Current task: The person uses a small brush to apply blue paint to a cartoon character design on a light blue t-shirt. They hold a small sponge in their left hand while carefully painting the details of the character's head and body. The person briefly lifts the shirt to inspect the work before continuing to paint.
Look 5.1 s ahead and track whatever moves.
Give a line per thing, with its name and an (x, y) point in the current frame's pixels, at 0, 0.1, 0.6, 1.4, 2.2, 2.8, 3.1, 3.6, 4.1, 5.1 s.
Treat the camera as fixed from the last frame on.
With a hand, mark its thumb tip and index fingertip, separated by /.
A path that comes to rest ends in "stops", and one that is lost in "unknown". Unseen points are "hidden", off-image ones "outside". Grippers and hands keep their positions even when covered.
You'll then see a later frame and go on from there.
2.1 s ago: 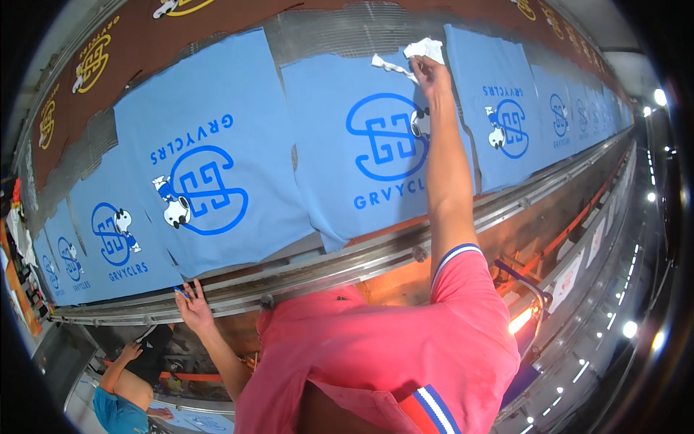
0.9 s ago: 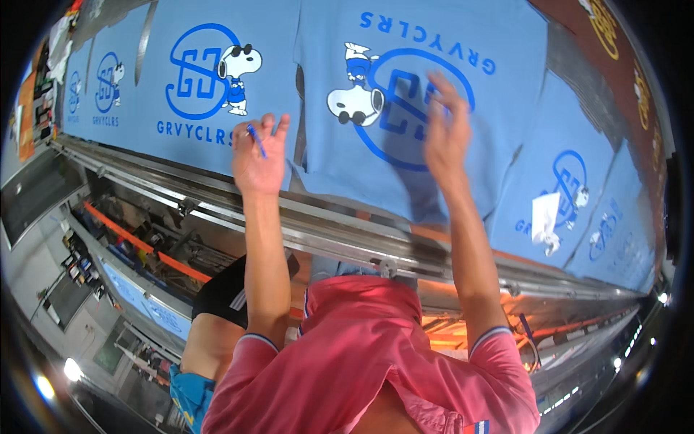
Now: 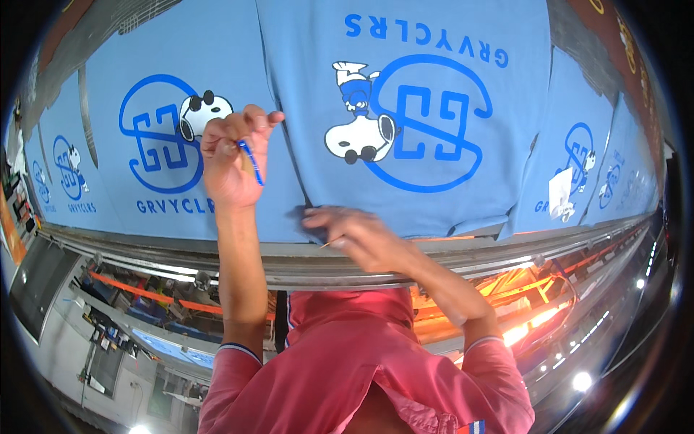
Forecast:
yellow card with blue paint on its edge: (248, 162) (269, 146) (334, 159) (339, 163) (240, 126) (284, 100) (313, 93) (307, 101) (307, 101) (294, 36)
thin wooden paint stick: (327, 244) (368, 207) (408, 149) (392, 167) (356, 201) (322, 177) (351, 145) (327, 127) (326, 125) (344, 113)
left hand: (233, 147)/(234, 140) (258, 131)/(256, 130) (330, 142)/(327, 136) (331, 150)/(329, 137) (233, 100)/(230, 98) (286, 80)/(286, 66) (318, 75)/(319, 66) (316, 88)/(319, 77) (316, 89)/(318, 79) (299, 15)/(299, 8)
right hand: (340, 237)/(338, 233) (372, 209)/(371, 207) (416, 155)/(420, 149) (402, 174)/(407, 167) (366, 211)/(368, 210) (325, 188)/(331, 187) (343, 155)/(350, 154) (324, 147)/(337, 143) (324, 147)/(337, 140) (342, 132)/(352, 126)

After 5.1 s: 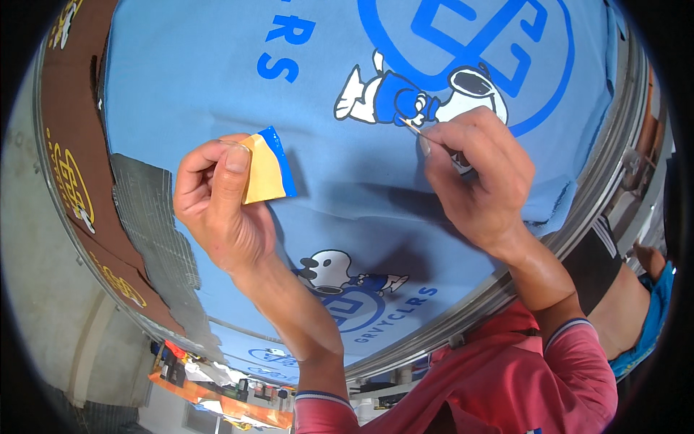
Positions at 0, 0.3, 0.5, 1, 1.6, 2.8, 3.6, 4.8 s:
thin wooden paint stick: (415, 130) (415, 129) (414, 129) (412, 130) (415, 129) (444, 122) stops
right hand: (440, 145)/(441, 137) (440, 144)/(440, 135) (439, 144)/(440, 137) (440, 145)/(440, 137) (439, 143)/(440, 136) (467, 138)/(470, 131) stops

